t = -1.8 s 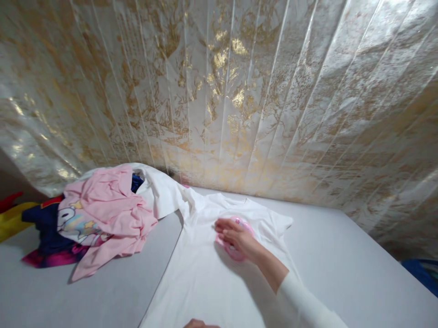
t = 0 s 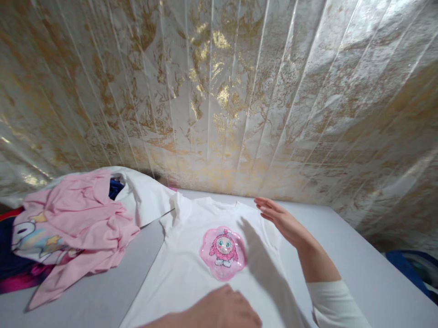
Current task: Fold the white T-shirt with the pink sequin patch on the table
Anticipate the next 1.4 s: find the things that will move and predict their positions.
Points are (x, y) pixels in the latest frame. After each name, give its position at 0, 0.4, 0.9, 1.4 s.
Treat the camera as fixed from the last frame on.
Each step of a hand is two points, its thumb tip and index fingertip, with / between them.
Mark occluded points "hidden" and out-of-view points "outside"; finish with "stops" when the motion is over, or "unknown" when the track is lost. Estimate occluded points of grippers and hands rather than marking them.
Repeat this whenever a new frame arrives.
white T-shirt with pink sequin patch: (220, 272) (223, 263) (221, 268) (222, 267)
left hand: (247, 309)/(258, 304) (199, 197)/(197, 194) (191, 199)/(189, 196) (192, 198)/(190, 197)
right hand: (264, 208)/(258, 200) (252, 205)/(251, 202) (251, 207)/(248, 208) (253, 205)/(250, 207)

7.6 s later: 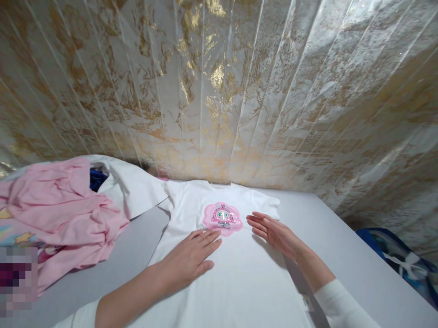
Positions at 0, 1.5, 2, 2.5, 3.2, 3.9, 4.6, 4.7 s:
left hand: (212, 268)/(223, 247) (244, 308)/(260, 295) unknown
right hand: (261, 221)/(251, 216) (235, 230)/(227, 236) (226, 224)/(222, 236) (240, 195)/(234, 193) (233, 198)/(226, 196) (227, 205)/(229, 194) (228, 212)/(233, 199) (230, 210)/(234, 199)

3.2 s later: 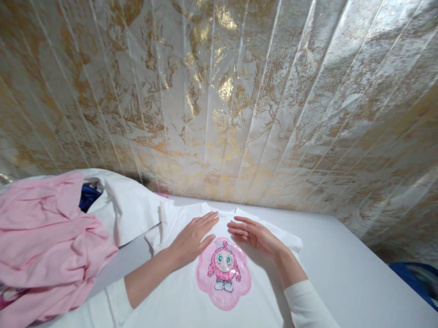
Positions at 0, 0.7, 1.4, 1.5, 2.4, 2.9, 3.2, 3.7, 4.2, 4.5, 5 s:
left hand: (216, 238)/(220, 222) (233, 259)/(231, 232) (212, 234)/(217, 223) (219, 243)/(223, 227) (209, 234)/(216, 223) (216, 277)/(217, 237) (204, 256)/(209, 233) (198, 259)/(209, 235) (198, 257)/(213, 233) (205, 252)/(215, 234) (202, 258)/(202, 259)
right hand: (241, 222)/(233, 217) (234, 227)/(236, 213) (235, 237)/(241, 220) (238, 234)/(242, 219) (227, 239)/(233, 218) (232, 251)/(234, 230) (230, 259)/(232, 232) (222, 281)/(223, 240) (222, 277)/(222, 242) (223, 278)/(222, 244) (226, 273)/(218, 253)

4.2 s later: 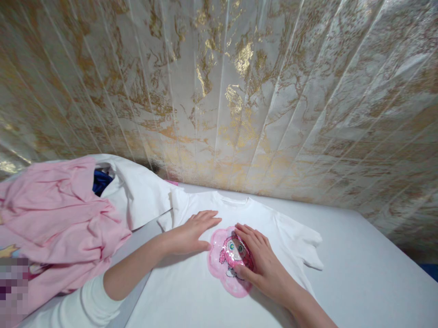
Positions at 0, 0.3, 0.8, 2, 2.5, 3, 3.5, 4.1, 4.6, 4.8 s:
left hand: (208, 245)/(223, 222) (215, 241)/(225, 223) (212, 246)/(213, 247) (207, 242)/(215, 242) (211, 249)/(212, 251) (207, 254)/(212, 254) (213, 253)/(211, 259) (209, 240)/(217, 247) (205, 254)/(217, 249) (208, 259)/(215, 264)
right hand: (234, 266)/(233, 232) (234, 267)/(233, 233) (238, 263)/(229, 243) (234, 270)/(223, 243) (234, 269)/(223, 261) (235, 273)/(222, 273) (237, 274)/(223, 273) (228, 287)/(218, 266) (235, 269)/(226, 263) (236, 267)/(227, 264)

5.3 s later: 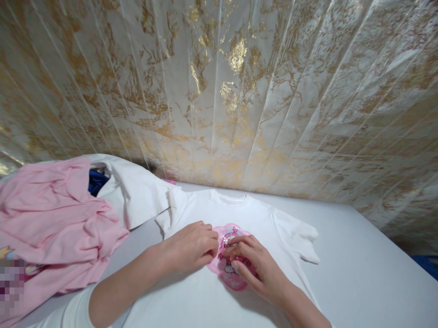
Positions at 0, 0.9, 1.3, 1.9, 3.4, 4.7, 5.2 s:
left hand: (213, 252)/(212, 262) (206, 236)/(218, 234) (204, 232)/(213, 231) (220, 247)/(228, 228) (222, 247)/(227, 224) (235, 281)/(254, 259) (238, 286)/(246, 246)
right hand: (235, 263)/(226, 261) (230, 276)/(220, 273) (226, 269)/(215, 254) (230, 257)/(226, 227) (249, 262)/(244, 233) (255, 256)/(252, 223) (247, 246)/(251, 218)

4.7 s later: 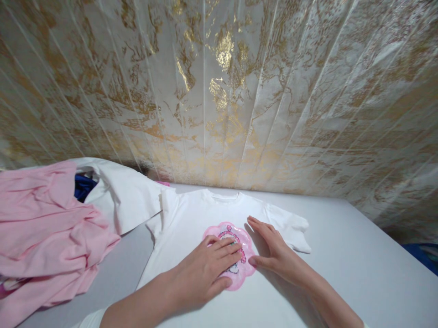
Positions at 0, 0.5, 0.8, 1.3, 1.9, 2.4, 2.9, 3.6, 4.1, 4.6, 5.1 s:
left hand: (231, 281)/(249, 259) (234, 286)/(242, 245) (232, 282)/(234, 236) (231, 277)/(230, 233) (230, 277)/(224, 228) (215, 256)/(211, 223) (209, 249)/(218, 227) (214, 270)/(212, 227) (185, 242)/(180, 216) (203, 209)/(201, 196) (196, 224)/(197, 206)
right hand: (251, 255)/(248, 222) (243, 245)/(246, 216) (250, 223)/(250, 205) (245, 224)/(245, 207) (238, 217)/(240, 203) (233, 245)/(236, 216) (234, 236)/(237, 215) (220, 275)/(211, 239) (252, 227)/(251, 212) (250, 215)/(251, 203) (278, 220)/(272, 207)

